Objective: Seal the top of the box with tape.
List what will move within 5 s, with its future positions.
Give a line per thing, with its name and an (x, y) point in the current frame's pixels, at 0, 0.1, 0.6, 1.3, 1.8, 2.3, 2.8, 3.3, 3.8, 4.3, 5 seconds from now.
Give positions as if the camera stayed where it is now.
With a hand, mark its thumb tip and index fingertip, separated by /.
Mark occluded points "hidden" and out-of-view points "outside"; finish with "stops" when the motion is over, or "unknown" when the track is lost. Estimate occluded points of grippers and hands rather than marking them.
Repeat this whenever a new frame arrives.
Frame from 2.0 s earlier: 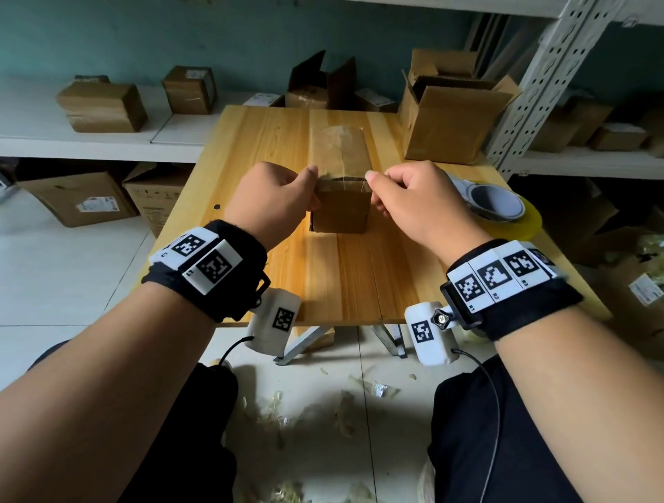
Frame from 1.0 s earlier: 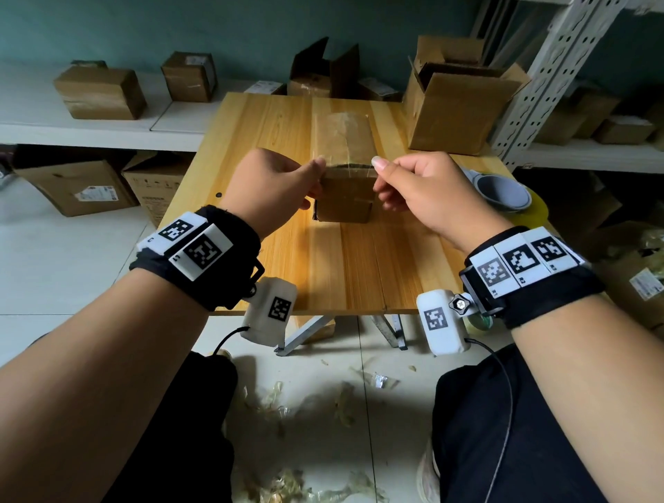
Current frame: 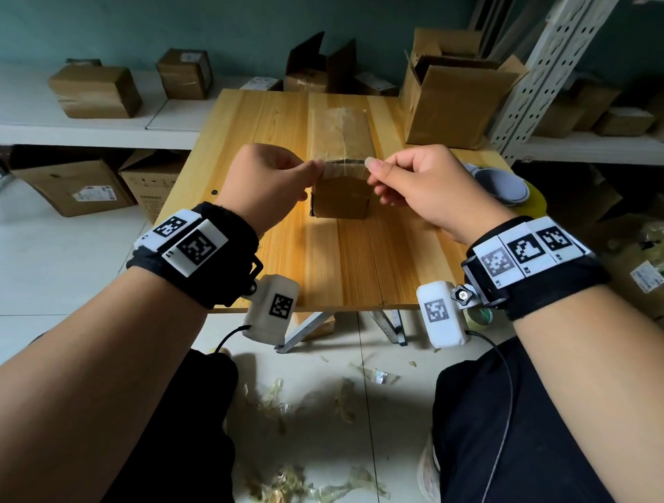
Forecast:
small taped cardboard box: (340, 163) (341, 163) (346, 163) (346, 164) (344, 166) (344, 166) (343, 163) (341, 167) (347, 177) (350, 193) (335, 185)
left hand: (321, 154)/(317, 177) (324, 155)/(318, 177) (321, 160)/(317, 173) (327, 162)/(317, 174) (325, 169)/(317, 179) (323, 173)/(314, 181) (323, 173)/(298, 161) (331, 157)/(320, 132) (333, 188)/(330, 157) (356, 212)/(341, 176) (335, 189)/(296, 132)
right hand: (372, 161)/(370, 183) (369, 164)/(370, 184) (370, 169)/(369, 183) (372, 171)/(374, 186) (369, 173)/(376, 187) (366, 173)/(379, 187) (363, 189)/(386, 175) (361, 199)/(366, 144) (362, 184)/(364, 152) (386, 195)/(373, 166) (395, 160)/(385, 147)

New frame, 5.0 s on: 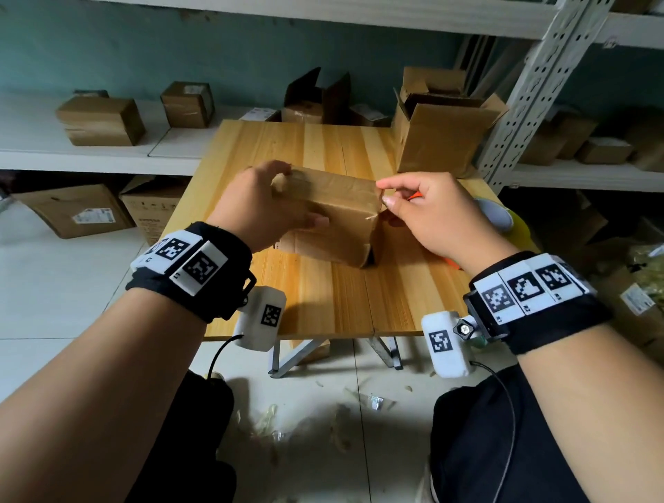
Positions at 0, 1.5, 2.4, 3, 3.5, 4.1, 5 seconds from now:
small taped cardboard box: (328, 216) (343, 177) (353, 176) stops
orange tape dispenser with tape roll: (494, 219) (462, 224) (425, 226) (415, 219) (420, 230) (453, 245) (436, 230)
strip of clear tape: hidden hidden hidden hidden hidden (326, 198) (388, 218)
left hand: (327, 220)/(291, 165) (369, 214)/(352, 203) (366, 168)/(374, 201) (356, 183)/(373, 197) (355, 194)/(368, 202) (277, 164)/(278, 172) (390, 230)/(388, 225)
right hand: (385, 193)/(375, 180) (418, 225)/(453, 200) (399, 199)/(410, 195) (393, 195)/(402, 187) (400, 209)/(406, 195) (428, 233)/(433, 206) (401, 207)/(428, 214)

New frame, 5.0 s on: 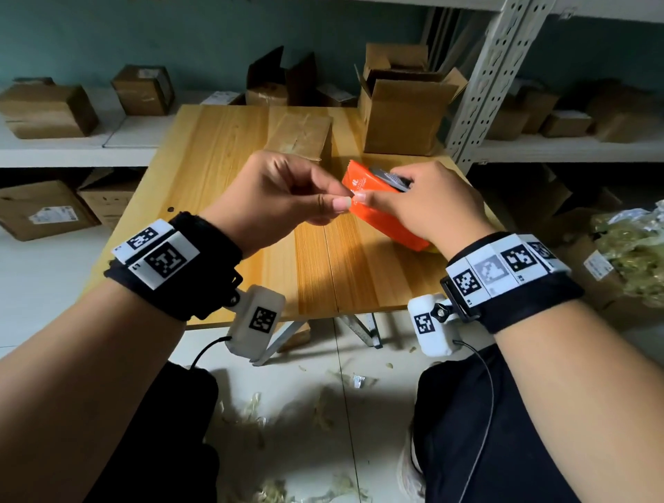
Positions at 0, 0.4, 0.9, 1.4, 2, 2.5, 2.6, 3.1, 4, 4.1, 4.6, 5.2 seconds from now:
orange tape dispenser with tape roll: (389, 205) (388, 204) (431, 199) stops
strip of clear tape: (347, 197) (353, 211) (334, 168) (322, 164) (308, 159) (279, 132) (274, 133) (278, 144) (294, 159) (291, 154) (289, 154) (284, 150)
left hand: (344, 207)/(344, 203) (361, 218)/(366, 216) (317, 142)/(316, 145) (302, 138)/(303, 140) (260, 141)/(260, 131) (236, 114)/(230, 106) (229, 112)/(226, 104) (234, 126)/(230, 126) (248, 128)/(234, 122) (248, 127)/(237, 128) (242, 137)/(237, 143) (240, 133)/(242, 143)
right hand: (360, 185)/(389, 192) (362, 186)/(392, 195) (387, 157)/(357, 148) (365, 153)/(328, 164) (354, 165)/(357, 152) (324, 144)/(326, 139) (317, 145)/(319, 140) (319, 145)/(322, 142) (327, 144)/(338, 150) (326, 139)/(335, 147) stops

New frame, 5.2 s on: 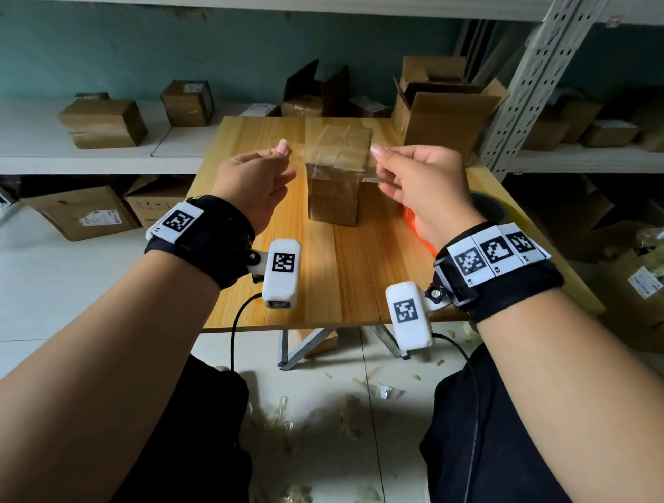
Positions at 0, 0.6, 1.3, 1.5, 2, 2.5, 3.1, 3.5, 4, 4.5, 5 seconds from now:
small taped cardboard box: (337, 174) (347, 179) (351, 184) (348, 185) (342, 185) (343, 186) (343, 191) (343, 188) (345, 185) (348, 182) (356, 169)
strip of clear tape: (330, 161) (342, 168) (348, 179) (348, 181) (343, 184) (343, 186) (343, 202) (343, 198) (346, 185) hidden hidden
left hand: (288, 145)/(288, 154) (300, 160)/(298, 165) (310, 166)/(304, 171) (310, 169)/(306, 173) (305, 173)/(303, 177) (302, 180)/(304, 178) (306, 200)/(309, 202) (309, 203)/(314, 197) (315, 183)/(316, 187) (319, 184)/(324, 187) (316, 151)/(326, 132)
right hand: (377, 150)/(379, 160) (386, 158)/(389, 169) (389, 165)/(395, 172) (391, 164)/(396, 171) (384, 170)/(392, 175) (383, 175)/(391, 181) (377, 190)/(381, 194) (375, 187)/(379, 194) (376, 186)/(375, 181) (379, 173)/(376, 173) (390, 161)/(380, 165)

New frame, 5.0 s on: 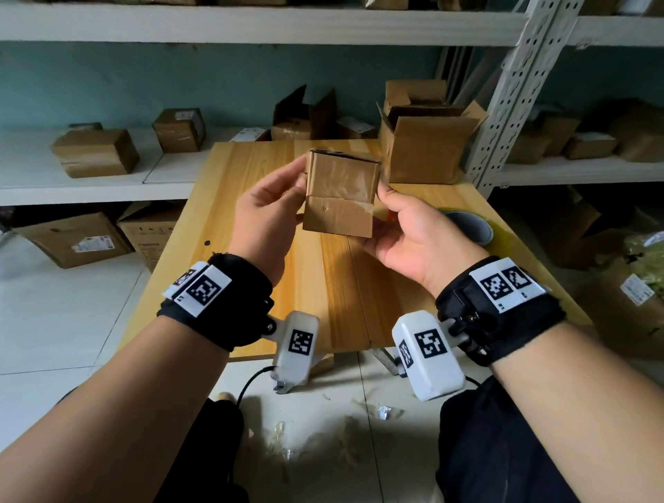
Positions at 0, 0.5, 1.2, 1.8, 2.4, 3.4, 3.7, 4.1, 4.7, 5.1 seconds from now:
small taped cardboard box: (341, 194) (342, 197) (338, 206) (337, 219) (336, 217) (338, 216) (337, 215) (334, 214) (335, 215) (332, 219)
left hand: (300, 180)/(310, 161) (301, 175)/(306, 152) (291, 194)/(307, 194) (316, 215)/(305, 221) (311, 206)/(314, 238) (311, 200)/(315, 230) (314, 206)/(316, 227) (309, 202)/(313, 224) (316, 217)/(306, 226) (314, 228)/(304, 232)
right hand: (373, 186)/(364, 189) (383, 173)/(373, 157) (382, 180)/(363, 186) (358, 215)/(359, 207) (357, 212)/(363, 229) (363, 215)/(362, 230) (358, 214)/(360, 230) (357, 219)/(355, 230) (356, 223)/(361, 231) (351, 232)/(361, 241)

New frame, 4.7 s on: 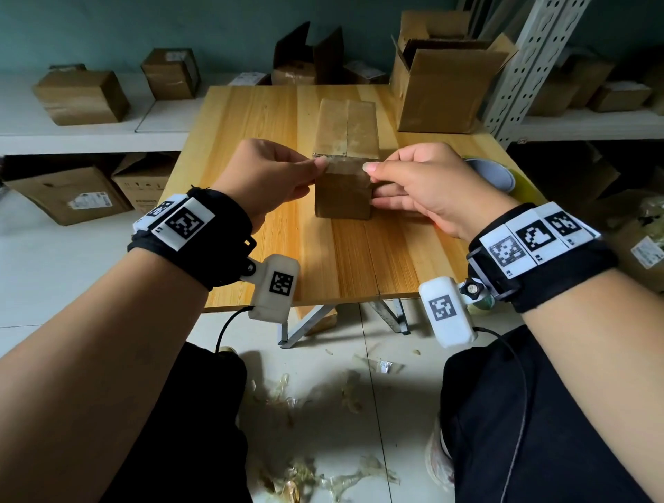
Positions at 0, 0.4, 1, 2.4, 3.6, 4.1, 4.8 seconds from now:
small taped cardboard box: (344, 159) (341, 164) (341, 168) (347, 158) (355, 131) (367, 143) (358, 137)
left hand: (324, 160)/(312, 172) (321, 173)/(310, 179) (320, 180)/(309, 184) (353, 128)/(334, 118) (291, 82)/(284, 93) (316, 81)/(318, 123) (307, 104)/(321, 119)
right hand: (367, 168)/(372, 177) (361, 178)/(371, 190) (360, 187)/(373, 195) (365, 116)/(364, 100) (407, 86)/(388, 70) (445, 67)/(425, 73) (418, 59)/(417, 66)

